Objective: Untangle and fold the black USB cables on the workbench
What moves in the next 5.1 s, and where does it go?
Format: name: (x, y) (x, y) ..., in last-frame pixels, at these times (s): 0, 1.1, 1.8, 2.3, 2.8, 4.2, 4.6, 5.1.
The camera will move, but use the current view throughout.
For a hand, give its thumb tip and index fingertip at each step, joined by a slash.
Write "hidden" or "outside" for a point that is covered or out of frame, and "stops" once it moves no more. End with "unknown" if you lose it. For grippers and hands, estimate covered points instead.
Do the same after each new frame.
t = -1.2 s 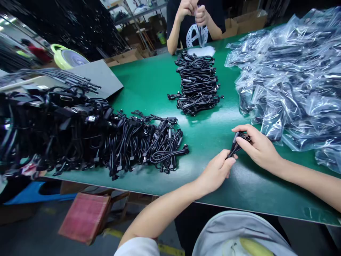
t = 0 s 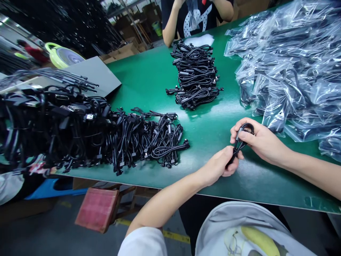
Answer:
folded black USB cable: (240, 142) (206, 129) (207, 139) (209, 140) (199, 81) hidden hidden hidden
folded black USB cable: (169, 150) (169, 150) (169, 150) (169, 150) (169, 150) (213, 164) (236, 140) (233, 141)
left hand: (233, 146)/(241, 159) (209, 132)/(214, 134) (191, 130)/(200, 116) (202, 128)/(209, 131) (207, 140)/(214, 132) (204, 164)/(220, 159) (255, 145)/(245, 139) (245, 145)/(243, 143)
right hand: (237, 132)/(237, 130) (213, 149)/(213, 127) (209, 144)/(214, 149) (209, 147)/(215, 138) (198, 90)/(200, 79) (220, 151)/(211, 156) (238, 123)/(233, 127) (231, 133)/(226, 128)

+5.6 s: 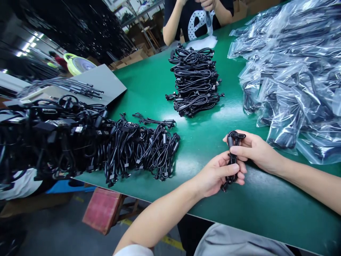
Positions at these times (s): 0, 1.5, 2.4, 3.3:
folded black USB cable: (232, 158) (230, 151) (227, 146) (230, 139)
left hand: (243, 168)/(243, 161) (237, 153)/(237, 154) (227, 147)/(237, 156) (222, 142)/(220, 149)
right hand: (227, 149)/(225, 142) (228, 143)/(236, 145) (232, 134)/(232, 130) (246, 127)/(239, 126)

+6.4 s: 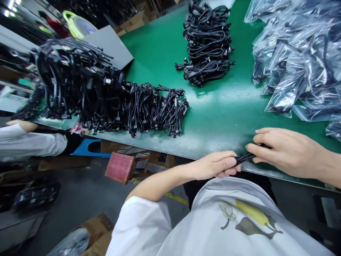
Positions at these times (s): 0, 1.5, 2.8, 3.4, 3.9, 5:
folded black USB cable: (244, 158) hidden (260, 104) (253, 112) (251, 116) (265, 98)
folded black USB cable: hidden hidden (242, 113) (246, 122) (239, 117) (254, 103)
left hand: (240, 160)/(238, 170) (188, 114)/(185, 107) (239, 114)/(247, 125) (237, 111)/(234, 111) (231, 106)/(228, 106) (252, 133)/(242, 130)

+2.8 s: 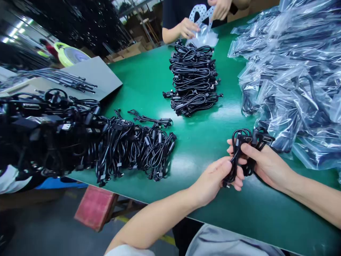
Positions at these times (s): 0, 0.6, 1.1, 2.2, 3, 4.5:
folded black USB cable: (256, 148) (249, 159) (246, 159) (260, 142) (261, 144) (249, 160)
folded black USB cable: (235, 156) (242, 172) (232, 161) (248, 146) (249, 147) hidden
left hand: (233, 161)/(243, 170) (229, 159)/(226, 154) (222, 151)/(219, 147) (251, 187)/(237, 175) (246, 178)/(239, 170) (180, 147)/(181, 138)
right hand: (240, 145)/(228, 144) (233, 158)/(233, 163) (230, 171)/(230, 163) (245, 134)/(243, 139) (244, 137)/(250, 141) (235, 160)/(231, 157)

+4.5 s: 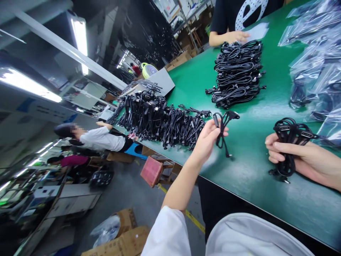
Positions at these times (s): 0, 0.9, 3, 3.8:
folded black USB cable: (289, 146) (284, 143) (296, 145) (289, 148)
folded black USB cable: (223, 130) (248, 127) hidden hidden
folded black USB cable: hidden hidden (266, 137) (262, 142)
left hand: (219, 127)/(221, 122) (244, 117)/(259, 111) (257, 127)/(248, 128) (253, 128)/(249, 125)
right hand: (271, 144)/(267, 144) (266, 141)/(262, 139) (265, 149)/(280, 152) (264, 148)/(272, 154)

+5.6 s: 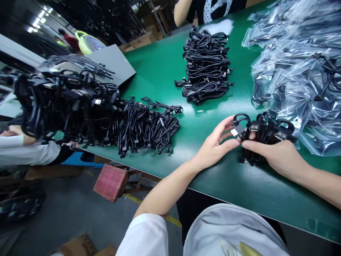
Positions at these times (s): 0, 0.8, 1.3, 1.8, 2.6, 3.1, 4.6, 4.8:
folded black USB cable: (272, 139) (253, 148) (225, 136) hidden hidden hidden hidden hidden
folded black USB cable: hidden hidden hidden (181, 120) (229, 101) (232, 94) (301, 86) (295, 91)
left hand: (240, 141)/(236, 118) (238, 139)/(240, 129) (196, 132)/(188, 115) (164, 130)/(166, 125) (228, 122)/(237, 124) (229, 146)/(238, 151) (229, 155)/(237, 159) (229, 159)/(236, 164)
right hand: (241, 143)/(247, 139) (236, 151)/(237, 149) (216, 148)/(220, 149) unknown

